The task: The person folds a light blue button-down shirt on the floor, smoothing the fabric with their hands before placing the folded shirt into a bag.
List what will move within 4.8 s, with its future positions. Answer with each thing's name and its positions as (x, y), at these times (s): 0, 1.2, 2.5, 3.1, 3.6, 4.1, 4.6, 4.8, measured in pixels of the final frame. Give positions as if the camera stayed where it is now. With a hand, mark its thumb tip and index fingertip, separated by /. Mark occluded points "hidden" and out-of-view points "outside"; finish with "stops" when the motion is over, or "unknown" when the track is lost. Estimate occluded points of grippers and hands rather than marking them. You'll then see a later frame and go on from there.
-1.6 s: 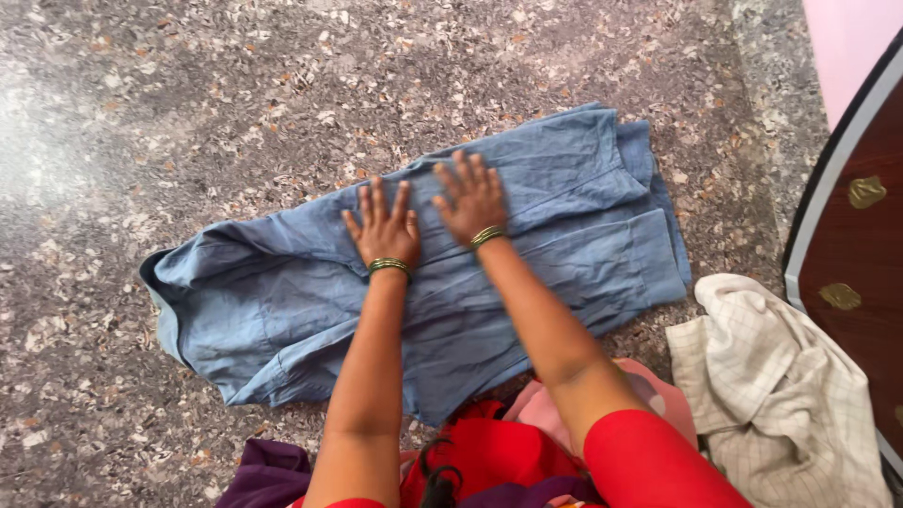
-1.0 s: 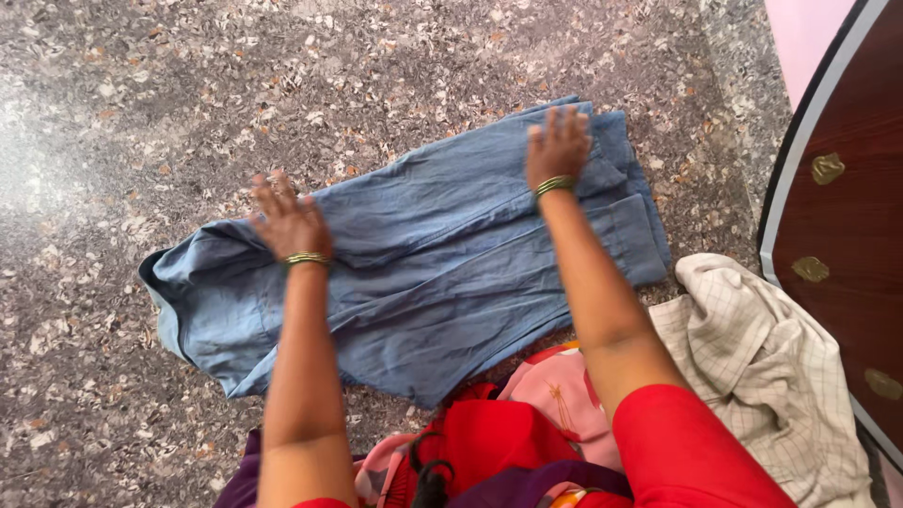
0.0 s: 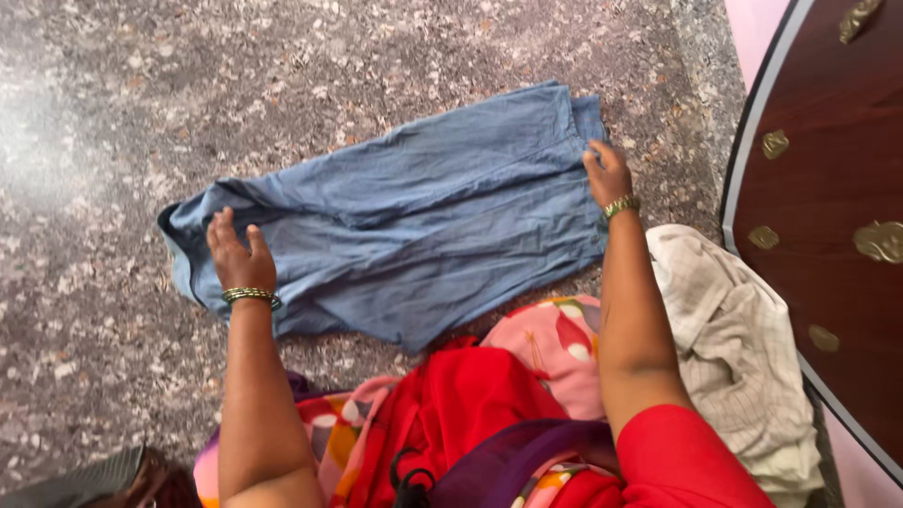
light blue button-down shirt: (395, 226) (407, 237) (388, 198) (388, 198) (387, 199) (383, 197) (400, 172) (400, 172)
left hand: (250, 224)/(222, 203) (335, 326)/(326, 340) (342, 209)/(299, 193) (339, 232)/(328, 240) (343, 224)/(319, 200) (353, 209)/(345, 204) (422, 222)/(410, 196) (402, 222)/(389, 196)
right hand: (586, 156)/(593, 144) (614, 245)/(627, 251) (597, 156)/(613, 150) (596, 163)/(603, 168) (593, 158)/(606, 158) (586, 166)/(593, 168) (439, 226)/(438, 193) (509, 175)/(520, 147)

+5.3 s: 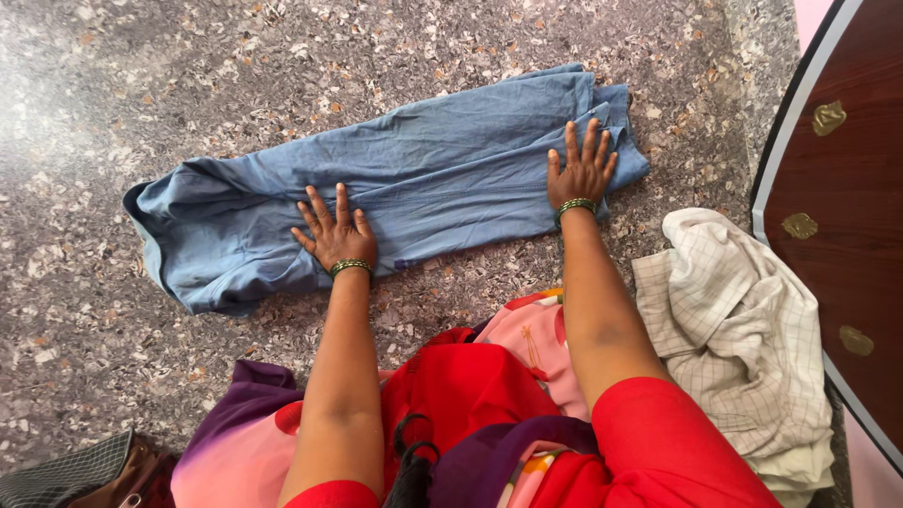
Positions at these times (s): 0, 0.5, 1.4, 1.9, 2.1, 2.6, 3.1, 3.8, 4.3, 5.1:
left hand: (356, 208)/(337, 181) (430, 210)/(418, 181) (348, 192)/(328, 166) (425, 172)/(410, 144) (425, 170)/(414, 140) (363, 165)/(347, 138) (359, 210)/(343, 184) (420, 200)/(410, 170) (370, 191)/(345, 164) (238, 288)/(203, 272)
right hand: (552, 151)/(571, 121) (426, 210)/(420, 181) (544, 141)/(562, 111) (440, 162)/(435, 135) (425, 180)/(414, 152) (528, 119)/(537, 87) (548, 151)/(558, 122) (440, 180)/(435, 149) (540, 141)/(550, 110) (606, 185)/(621, 175)

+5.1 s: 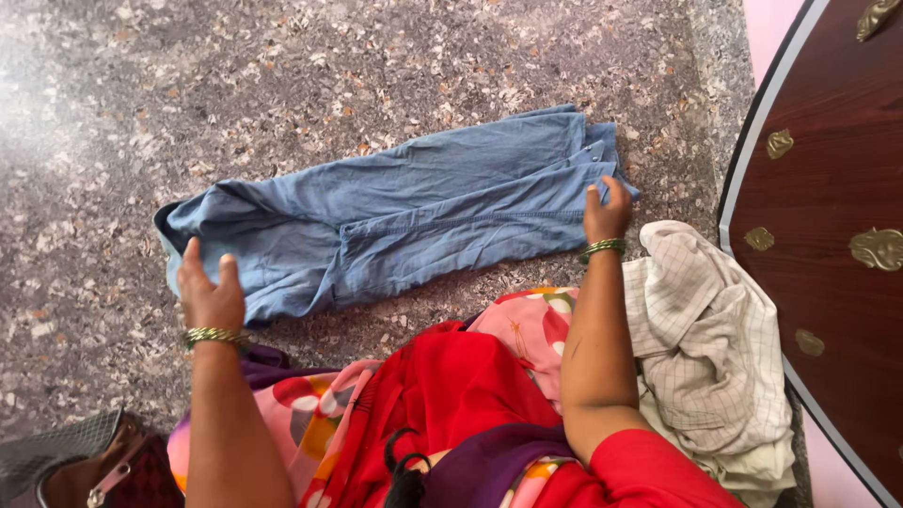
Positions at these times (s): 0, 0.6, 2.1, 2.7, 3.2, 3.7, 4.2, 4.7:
light blue button-down shirt: (392, 216) (397, 213) (380, 221) (368, 223) (384, 213) stops
left hand: (230, 260)/(195, 242) (391, 276)/(375, 237) (376, 275)/(369, 252) (375, 275)/(368, 254) (386, 292)/(380, 254) (384, 293)/(378, 254) (386, 295)/(378, 253) (391, 295)/(383, 253)
right hand: (590, 188)/(604, 180) (593, 181)/(647, 179) (516, 192)/(518, 165) (542, 188)/(537, 166) (498, 165)/(510, 139) (607, 159)/(640, 145) (572, 184)/(636, 193) (567, 165)/(564, 163)

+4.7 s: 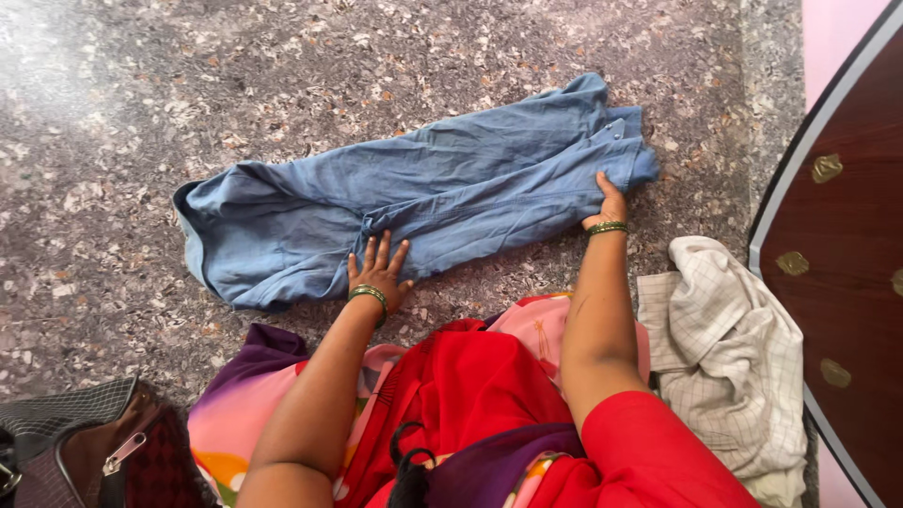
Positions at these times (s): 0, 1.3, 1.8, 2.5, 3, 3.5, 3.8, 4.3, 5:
light blue button-down shirt: (412, 198) (350, 212) (353, 211) (354, 212) (351, 209) (346, 212) (351, 211) (388, 203) (353, 211)
left hand: (410, 283)/(405, 240) (408, 282)/(399, 242) (409, 284)/(401, 240) (409, 284)/(399, 240) (411, 280)/(401, 240) (409, 281)/(401, 240) (409, 281)/(400, 240) (413, 259)/(410, 232) (375, 231)/(391, 228)
right hand: (597, 167)/(592, 163) (458, 236)/(465, 214) (547, 150)/(541, 154) (515, 165)/(529, 158) (401, 241)/(395, 221) (502, 170)/(514, 156) (495, 194)/(515, 181) (534, 197)/(557, 174) (378, 248)/(379, 205)

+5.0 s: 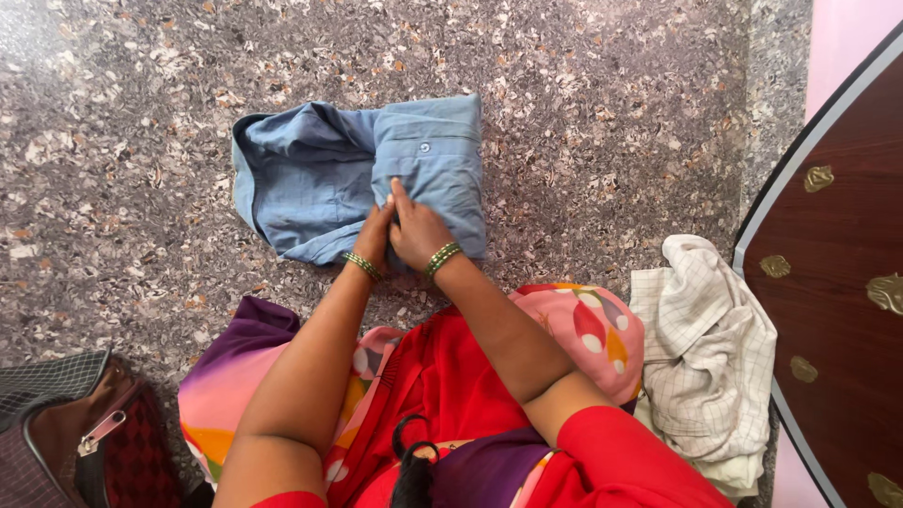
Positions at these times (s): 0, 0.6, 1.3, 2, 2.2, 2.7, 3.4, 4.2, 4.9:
light blue button-down shirt: (363, 179) (363, 179) (362, 176) (385, 182) (415, 181) (403, 177) (396, 198) (395, 206) (389, 198)
left hand: (389, 203)/(402, 201) (415, 223)/(402, 205) (394, 225)/(368, 187) (440, 237)/(432, 202) (456, 242)/(453, 209) (361, 174)/(370, 169) (367, 198)/(338, 189) (368, 186)/(338, 143) (341, 182)/(339, 181)
right hand: (395, 220)/(400, 175) (430, 220)/(430, 182) (413, 219)/(410, 184) (474, 213)/(484, 190) (496, 213)/(516, 179) (417, 238)/(432, 182) (377, 215)/(373, 179) (396, 140)/(401, 111) (399, 106)/(402, 111)

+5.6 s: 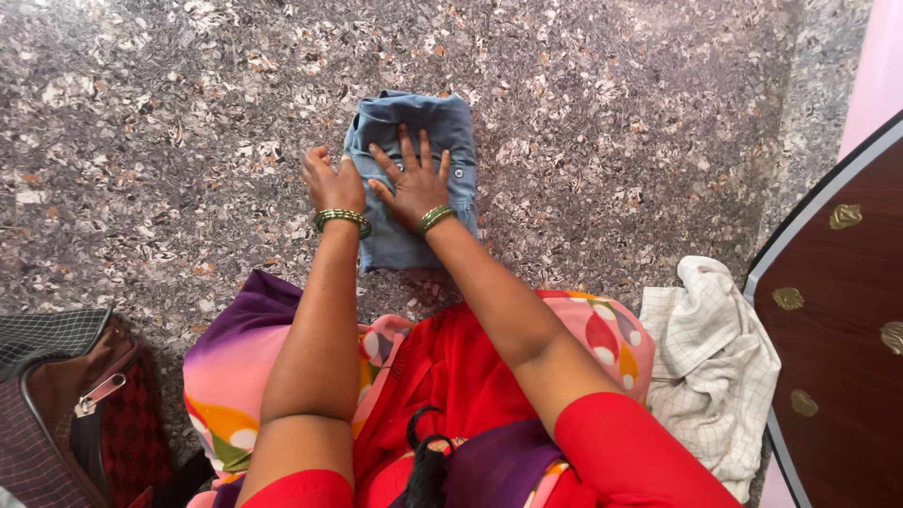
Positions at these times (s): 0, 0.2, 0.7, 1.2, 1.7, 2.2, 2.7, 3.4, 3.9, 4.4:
light blue button-down shirt: (412, 181) (408, 179) (423, 194) (461, 205) (449, 208) (457, 199) (462, 196) (467, 191) (479, 184) (479, 175)
left hand: (344, 159)/(323, 151) (349, 164)/(328, 162) (392, 169)/(361, 171) (348, 129)/(374, 130) (406, 174)/(379, 139) (404, 180)/(379, 171) (395, 171)/(384, 161) (388, 163)/(394, 167) (406, 180)/(411, 166) (398, 157)/(397, 155)
right hand: (372, 184)/(374, 145) (368, 217)/(388, 164) (364, 254)/(402, 178) (498, 221)/(496, 173) (504, 217)/(527, 192) (457, 221)/(458, 190) (554, 225)/(558, 217) (549, 210)/(550, 218) (561, 194)/(562, 199) (550, 197)/(548, 200)

